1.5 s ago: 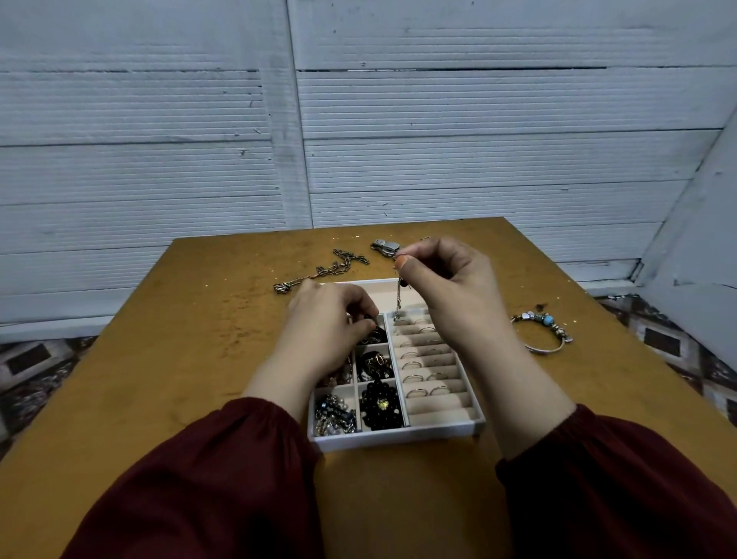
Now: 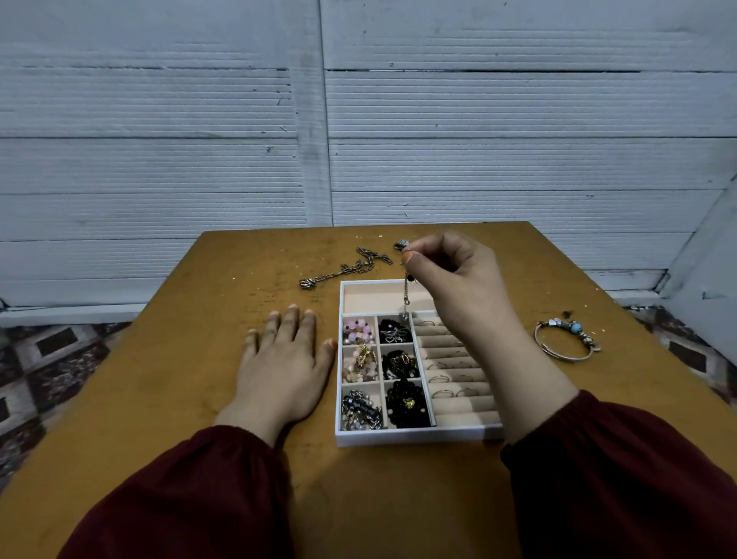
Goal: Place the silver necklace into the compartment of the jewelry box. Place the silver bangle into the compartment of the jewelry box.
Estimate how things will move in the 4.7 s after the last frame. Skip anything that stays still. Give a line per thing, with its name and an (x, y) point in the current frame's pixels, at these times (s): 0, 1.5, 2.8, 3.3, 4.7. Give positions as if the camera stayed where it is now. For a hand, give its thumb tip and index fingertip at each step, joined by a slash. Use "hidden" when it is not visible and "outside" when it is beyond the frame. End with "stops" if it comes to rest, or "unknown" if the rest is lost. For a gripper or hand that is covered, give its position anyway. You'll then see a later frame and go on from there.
silver necklace with pendant: (405, 307) (394, 334) stops
silver bangle with blue charms: (565, 340) (565, 340) (571, 332) (578, 334) (574, 292)
left hand: (329, 334)/(310, 300) (329, 332)/(309, 300) (455, 258)/(456, 249) (475, 258)/(475, 256) (467, 259)/(460, 256)
right hand: (403, 256)/(405, 255) (413, 290)/(403, 288) (530, 311)/(537, 310) (546, 314)/(546, 316) (566, 274)/(560, 277)

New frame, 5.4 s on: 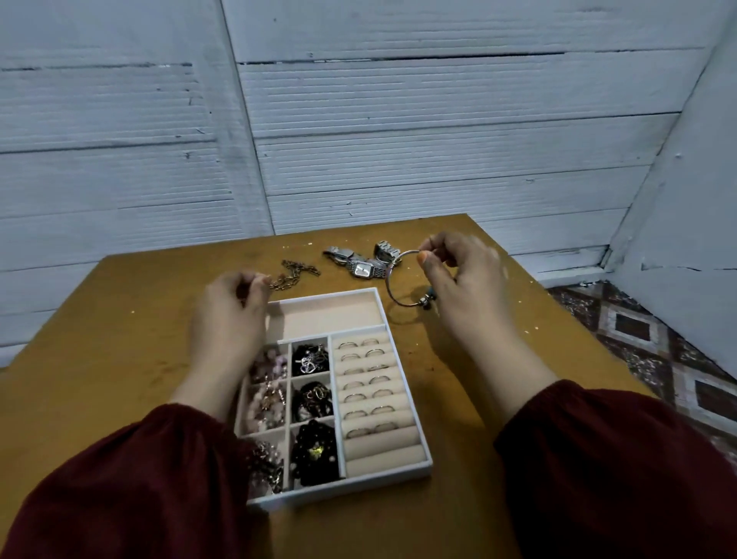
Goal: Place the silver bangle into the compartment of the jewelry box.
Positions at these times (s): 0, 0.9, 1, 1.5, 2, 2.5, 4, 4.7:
silver bangle with blue charms: (411, 279) (336, 307) (342, 309) (346, 312) stops
left hand: (263, 275)/(269, 279) (247, 278)/(254, 280) (247, 277)/(252, 280) (247, 275)/(254, 276) (252, 274)/(257, 278) (253, 276)/(259, 278) (250, 275)/(256, 278) (244, 272)/(254, 274)
right hand: (422, 248)/(418, 250) (336, 276)/(336, 277) (340, 280)/(338, 279) (337, 287)/(333, 282) (344, 300)/(346, 287) (356, 301)/(352, 295) (357, 310)/(363, 281) (311, 303)/(334, 295)

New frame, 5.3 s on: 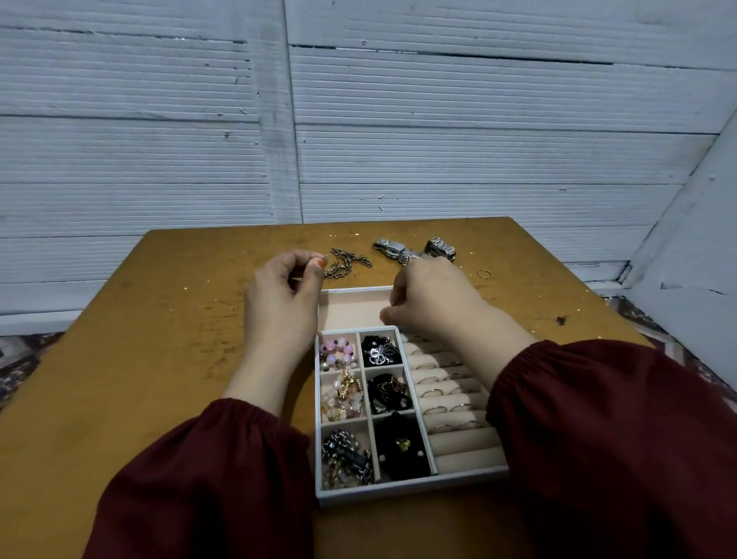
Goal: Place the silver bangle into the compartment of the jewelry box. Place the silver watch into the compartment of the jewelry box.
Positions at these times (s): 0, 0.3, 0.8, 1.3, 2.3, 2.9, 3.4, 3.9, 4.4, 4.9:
thin ring: hidden hidden (423, 345) (452, 432) (454, 446) stops
left hand: (318, 256)/(326, 259) (337, 262)/(342, 267) (408, 335)/(420, 346) (453, 419)/(448, 420) (459, 426)/(447, 410) (466, 421)/(451, 414) (467, 424)/(452, 416) (438, 378)/(441, 377) (393, 279)/(395, 286) (394, 244)/(398, 246)
right hand: (383, 307)/(396, 302) (425, 286)/(425, 296) (491, 375)/(487, 334) (493, 382)/(487, 337) (491, 382)/(487, 337) (491, 382)/(487, 337) (491, 382)/(487, 338) (501, 380)/(491, 352) (484, 279)/(472, 279) (481, 255)/(469, 246)

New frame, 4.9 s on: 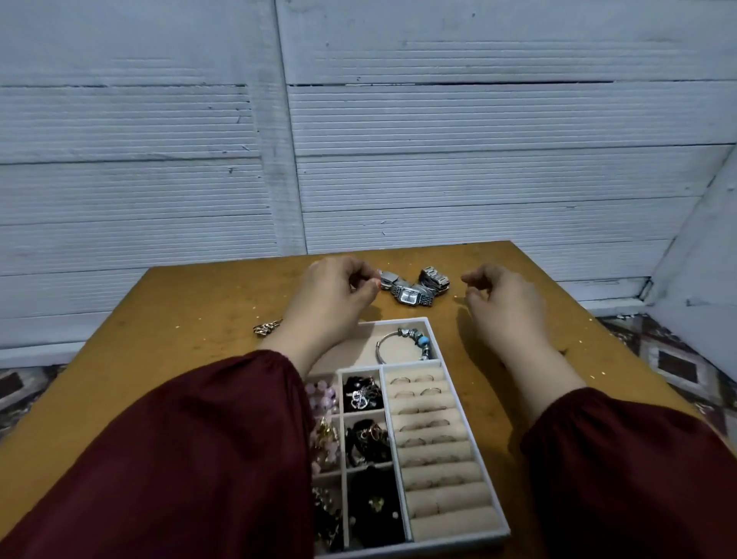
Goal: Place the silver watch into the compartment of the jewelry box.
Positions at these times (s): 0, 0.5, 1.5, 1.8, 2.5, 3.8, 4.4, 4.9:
thin ring: (459, 300) hidden hidden hidden hidden (458, 304) (451, 300) (446, 311)
silver square-faced watch: (409, 296) (409, 296) (412, 304) (414, 305) (418, 306) (418, 304) (412, 268) (377, 258)
left hand: (378, 280)/(382, 282) (407, 283)/(414, 283) (414, 302)/(410, 293) (414, 305)/(414, 296) (414, 306)/(416, 299) (410, 309)/(412, 305) (414, 267)/(408, 265) (379, 251)/(375, 250)
right hand: (471, 287)/(459, 277) (480, 295)/(480, 289) (470, 313)/(489, 317) (468, 320)/(487, 324) (462, 315)/(486, 317) (465, 312)/(469, 300) (454, 299)/(458, 294) (449, 313)/(452, 301)

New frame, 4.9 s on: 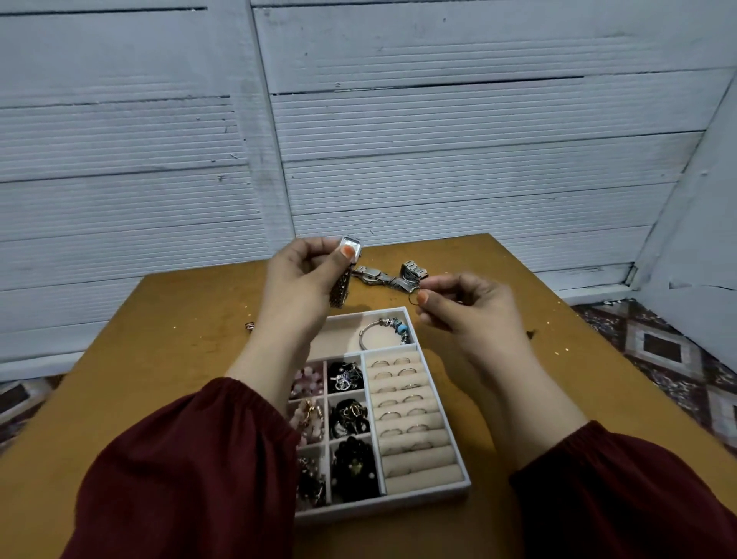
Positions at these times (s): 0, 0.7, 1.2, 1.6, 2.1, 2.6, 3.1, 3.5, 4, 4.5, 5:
thin ring: (417, 297) (421, 401) (427, 453) (426, 462) stops
silver square-faced watch: (349, 251) (351, 320) (360, 322) (362, 323) (359, 322) (359, 321) (366, 321) (359, 313) (351, 280) (338, 266) (344, 293)
left hand: (351, 245)/(348, 245) (353, 319)/(346, 311) (365, 322)/(356, 316) (371, 324)/(360, 315) (367, 322)/(356, 315) (365, 321)/(355, 313) (373, 323)/(363, 316) (363, 314)/(356, 306) (353, 278)/(350, 274) (335, 264)/(332, 265) (340, 292)/(342, 291)
right hand: (419, 299)/(420, 288) (427, 401)/(422, 394) (428, 450)/(426, 451) (424, 460)/(422, 457) (432, 451)/(426, 451) (420, 450)/(428, 449) (422, 430)/(428, 438) (449, 339)/(442, 321) (427, 324)/(424, 294) (420, 326)/(421, 298) (418, 326)/(421, 298)

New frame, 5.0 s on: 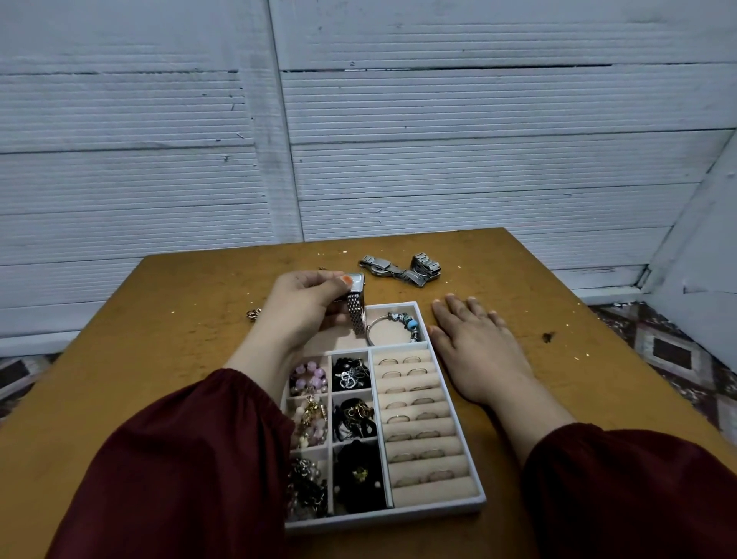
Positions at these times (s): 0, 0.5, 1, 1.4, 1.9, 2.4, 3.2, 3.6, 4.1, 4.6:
silver square-faced watch: (354, 285) (354, 299) (352, 307) (355, 308) (354, 296) (355, 304) (358, 321) stops
left hand: (349, 283)/(351, 282) (354, 305)/(354, 296) (349, 311)/(348, 310) (350, 315)/(349, 306) (351, 302)/(352, 293) (351, 307)/(356, 295) (351, 324)/(353, 314) (350, 329)/(349, 322) (352, 328)/(354, 320) (356, 319)/(349, 320)

